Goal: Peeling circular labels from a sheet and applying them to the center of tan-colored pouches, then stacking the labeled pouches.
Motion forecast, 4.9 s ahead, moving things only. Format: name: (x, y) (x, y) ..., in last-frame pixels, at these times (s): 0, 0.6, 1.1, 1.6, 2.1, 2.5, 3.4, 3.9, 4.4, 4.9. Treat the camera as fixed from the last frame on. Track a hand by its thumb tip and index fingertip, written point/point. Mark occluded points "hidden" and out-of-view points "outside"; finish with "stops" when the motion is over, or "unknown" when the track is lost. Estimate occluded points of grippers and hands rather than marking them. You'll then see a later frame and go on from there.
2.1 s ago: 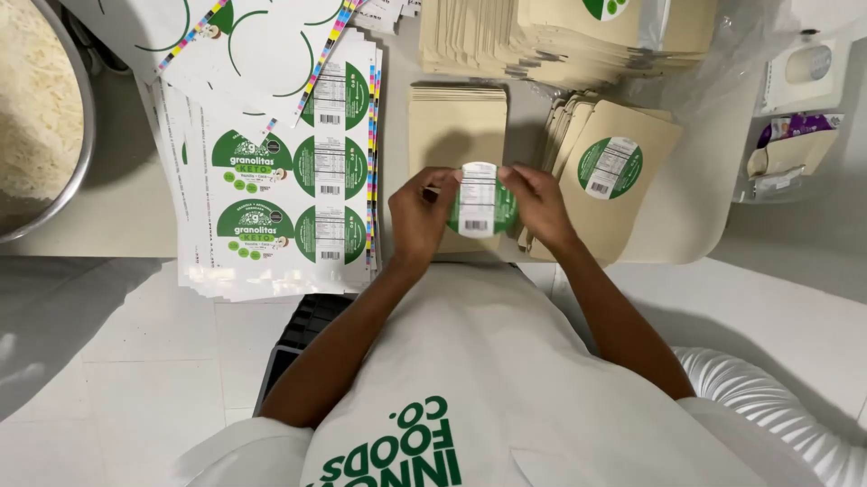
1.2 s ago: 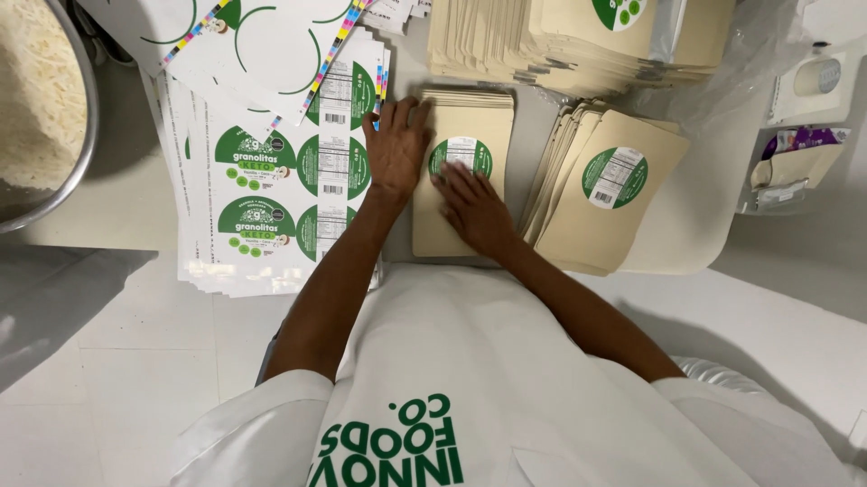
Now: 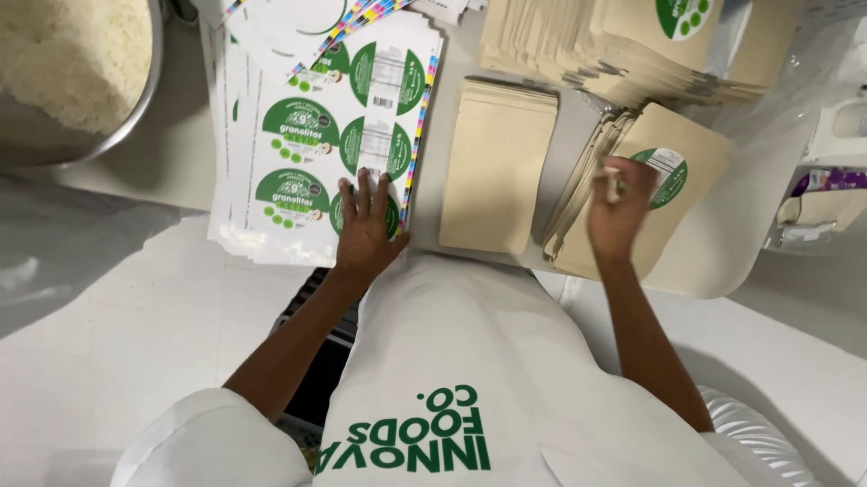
printed label sheet: (336, 139) (347, 144) (341, 148) (341, 150) (358, 142) (382, 147) (426, 155) (426, 150) (423, 137) outside
round green nutrition label: (364, 214) (364, 214) (371, 216) (371, 218) (360, 198) (521, 408) (575, 343) stops
round green nutrition label: (375, 147) (375, 147) (375, 147) (375, 147) (375, 147) (375, 147) (389, 206) (429, 295) stops
round green nutrition label: (386, 77) (386, 77) (386, 77) (386, 77) (386, 77) (386, 77) (386, 77) (457, 75) (419, 44) (305, 67)
left hand: (406, 236)/(384, 175) (401, 250)/(389, 211) (394, 253)/(384, 228) (371, 244)/(373, 234) (313, 207)/(326, 206) (461, 478)/(504, 452) (352, 237)/(350, 262) (450, 153)/(442, 94) (352, 64)/(360, 55) (258, 123)/(251, 108)
right hand: (604, 170)/(609, 157) (410, 227)/(409, 222) (379, 238)/(380, 229) (374, 249)/(375, 243) (424, 229)/(431, 233) (443, 182)/(443, 175) (495, 187)/(489, 174) (470, 161)/(464, 134) (463, 141)/(463, 128) (456, 20)/(450, 41)

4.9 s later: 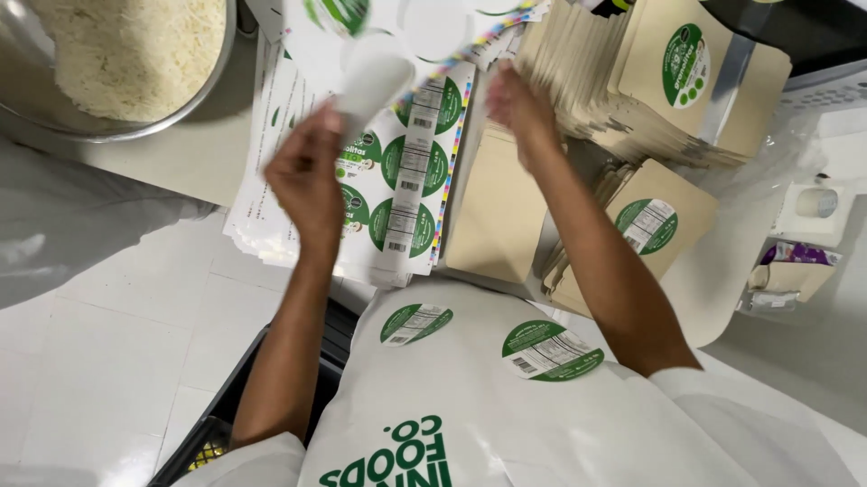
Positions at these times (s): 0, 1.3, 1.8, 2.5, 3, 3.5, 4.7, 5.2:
printed label sheet: (400, 27) (342, 47) stops
round green nutrition label: (551, 352) (551, 352) (551, 352) (551, 352) (551, 352) (551, 352) (597, 337) (516, 192)
round green nutrition label: (416, 323) (416, 323) (416, 323) (435, 294) (495, 205) (496, 202) (659, 217) (659, 217)
round green nutrition label: (373, 84) (520, 189) (652, 216) (652, 216) (652, 216) (652, 216) hidden hidden
tan paper pouch: (499, 206) (499, 206) (509, 213) (648, 234) (648, 234) (648, 234) hidden hidden
left hand: (337, 122)/(329, 109) (492, 156)/(502, 143) (490, 153)/(500, 145) (458, 256)/(462, 250) (504, 172)/(496, 173) (492, 158)/(503, 142) (591, 293)/(594, 286) (503, 169)/(496, 173)
right hand: (504, 65)/(494, 82) (488, 240)/(490, 206) (505, 236)/(535, 202) (650, 238)/(669, 231) (545, 179)/(547, 196) (504, 196)/(505, 175) (623, 208)/(612, 209) (546, 169)/(548, 191)

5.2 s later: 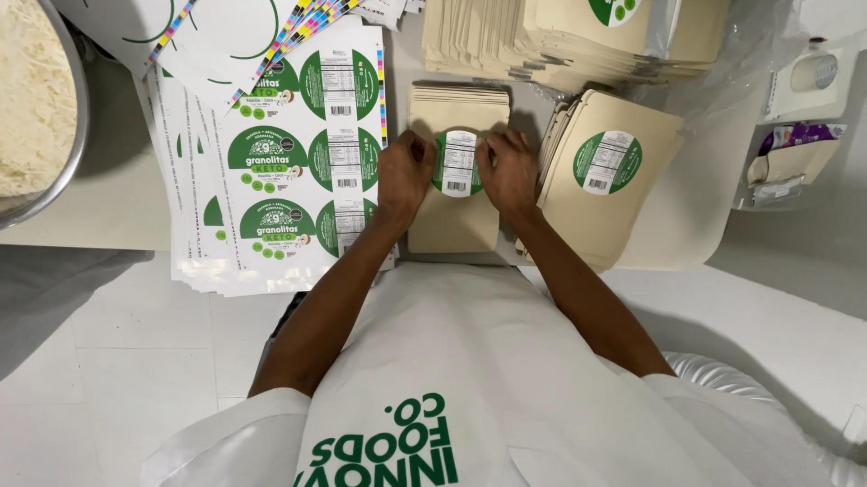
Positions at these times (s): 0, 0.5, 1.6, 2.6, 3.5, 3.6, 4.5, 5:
round green nutrition label: (458, 164) (457, 161) (603, 177) stops
printed label sheet: (302, 160) (302, 160) (302, 160) (314, 165) (333, 149) (351, 153) (369, 165) (387, 168)
round green nutrition label: (347, 227) (347, 227) (347, 227) (362, 215) (311, 205) (330, 209) (532, 345) (532, 345)
round green nutrition label: (344, 160) (344, 160) (344, 160) (344, 160) (344, 160) (344, 160) (376, 156) (404, 307)
left hand: (433, 146)/(428, 151) (414, 125)/(424, 106) (390, 222)/(361, 174) (369, 253)/(369, 241) (255, 245)/(266, 238) (269, 261)/(286, 278) (310, 197)/(326, 200) (355, 280)/(344, 232)
right hand: (477, 136)/(486, 158) (437, 186)/(427, 157) (458, 220)/(451, 211) (373, 258)/(368, 249) (416, 230)/(424, 231) (439, 227)/(442, 231) (416, 215)/(409, 199) (406, 159)/(406, 140)

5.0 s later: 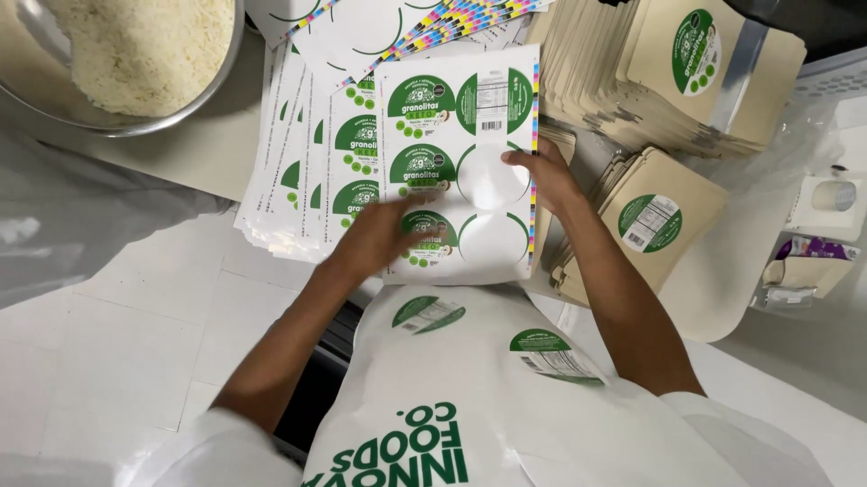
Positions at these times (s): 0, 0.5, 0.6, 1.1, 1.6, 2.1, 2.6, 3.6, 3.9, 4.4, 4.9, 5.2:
printed label sheet: (458, 169) (472, 172) (470, 175) (431, 49) (342, 34) stops
round green nutrition label: (555, 357) (555, 357) (555, 357) (555, 357) (555, 357) (555, 357) (555, 357) (555, 357) (555, 357) (555, 357) (555, 357) (576, 370)
round green nutrition label: (428, 314) (428, 314) (428, 314) (428, 314) (428, 314) (428, 314) (428, 314) (463, 227) (515, 196) (514, 188) (538, 186) (657, 223)
round green nutrition label: (493, 103) (510, 99) (502, 97) (242, 45) (545, 194) (532, 185) (529, 183) (662, 219) (662, 219) (662, 219) (662, 219) hidden
tan paper pouch: hidden hidden hidden hidden hidden hidden hidden (530, 192) (530, 192) (530, 192) (546, 198) (657, 230)
left hand: (437, 238)/(435, 196) (499, 130)/(513, 119) (487, 126)/(501, 117) (199, 83)/(218, 80) (483, 231)/(478, 212) (505, 175)/(494, 179) (505, 154)/(515, 130) (482, 195)/(478, 194) (517, 159)/(509, 163) (503, 144)/(513, 123) (550, 142)/(538, 107) (594, 331)/(578, 330)
right hand: (497, 152)/(498, 138) (501, 150)/(506, 140) (496, 144)/(500, 137) (510, 14)/(518, 20) (575, 189)/(574, 198) (554, 170)/(550, 189) (539, 178)/(553, 166) (605, 210)/(576, 221) (558, 174)/(556, 193) (517, 173)/(535, 152) (570, 217)/(571, 220) (690, 262)/(696, 255)

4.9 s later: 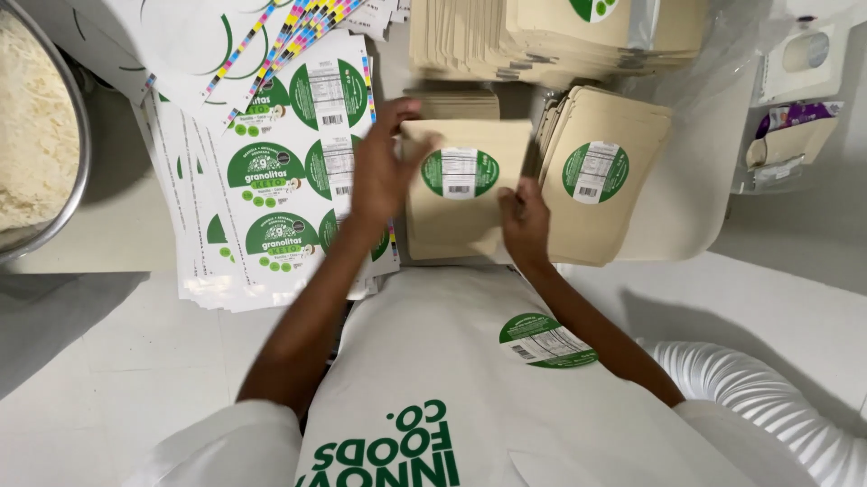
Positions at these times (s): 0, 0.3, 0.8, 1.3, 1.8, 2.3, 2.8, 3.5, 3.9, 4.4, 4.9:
round green nutrition label: (549, 341) (546, 347) (459, 184) (450, 168) (458, 174) (611, 176) stops
round green nutrition label: (459, 172) (600, 165) (598, 172) (598, 172) (598, 172) hidden hidden hidden hidden hidden hidden
tan paper pouch: (463, 189) (600, 175) (600, 177) (600, 177) (600, 177) hidden hidden hidden hidden hidden hidden
tan paper pouch: hidden (450, 180) (450, 180) (450, 180) (456, 191) (607, 186) stops
printed label sheet: (301, 170) (301, 170) (301, 170) (301, 170) (301, 170) (301, 170) (300, 179) (322, 180) (343, 174) (384, 170) (393, 163)
round green nutrition label: (352, 234) (352, 234) (352, 234) (352, 234) (352, 234) (352, 234) (352, 234) (370, 228) (337, 223) (394, 243) (489, 360)
left hand: (440, 138)/(417, 102) (534, 329)/(525, 325) (433, 168)/(429, 177) (428, 153)/(418, 151) (430, 143)/(425, 131) (382, 207)/(368, 193) (382, 283)/(377, 240) (388, 261)/(388, 249) (301, 233)/(305, 225) (375, 250)/(372, 236) (478, 376)/(482, 361)
right hand: (502, 193)/(504, 196) (641, 199)/(645, 191) (482, 159)/(484, 185) (467, 147)/(490, 133) (479, 193)/(515, 164) (631, 192)/(664, 178) (400, 257)/(394, 257) (386, 259)/(385, 253) (428, 252)/(426, 241) (515, 167)/(459, 194) (448, 195)/(449, 182)

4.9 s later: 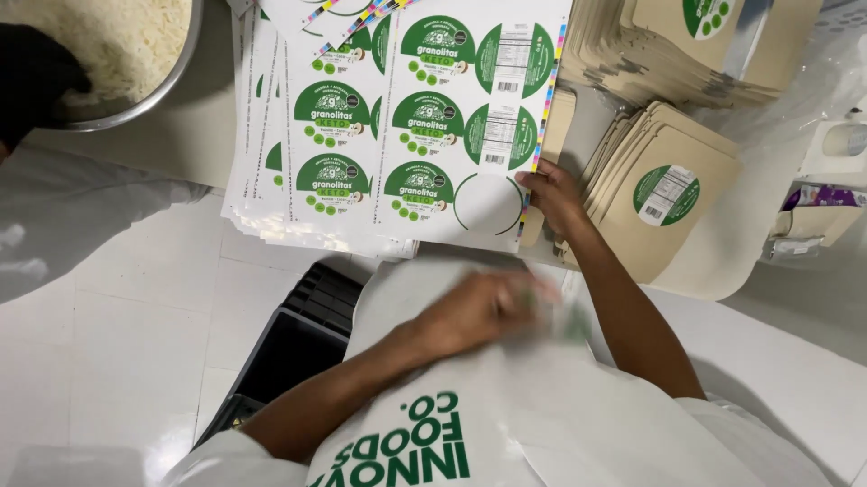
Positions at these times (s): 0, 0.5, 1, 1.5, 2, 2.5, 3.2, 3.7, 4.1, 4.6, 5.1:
printed label sheet: (463, 133) (460, 131) (464, 107) (474, 144) (472, 135) (413, 32) (369, 2) stops
round green nutrition label: (500, 137) (492, 127) (428, 91) (430, 296) (430, 296) (430, 296) (430, 296) (430, 296) (430, 296) (436, 296) (494, 184)
round green nutrition label: (513, 60) (513, 60) (513, 60) (513, 60) (517, 42) outside (529, 164) (523, 147) (528, 143) (667, 171) (678, 176)
tan paper pouch: (555, 135) (555, 135) (555, 135) (555, 135) (555, 135) (555, 135) (555, 135) (555, 135) (555, 135) (678, 176) (676, 189)
left hand: (543, 328)/(546, 317) (509, 176)/(510, 156) (392, 105)/(392, 96) (452, 193)/(457, 136) (492, 95)/(500, 71) (148, 39)/(129, 15) (508, 145)/(495, 153) (491, 138)/(487, 136) (495, 107)/(504, 91) (478, 254)/(466, 259) (516, 136)/(506, 140)
right hand: (513, 173)/(515, 162) (510, 161)/(501, 164) (557, 154)/(551, 148) (525, 96)/(515, 110) (513, 108)/(503, 96) outside (552, 156)/(541, 164) (541, 132)/(552, 147) (499, 201)/(497, 169) (689, 214)/(697, 214) (553, 151)/(546, 171)

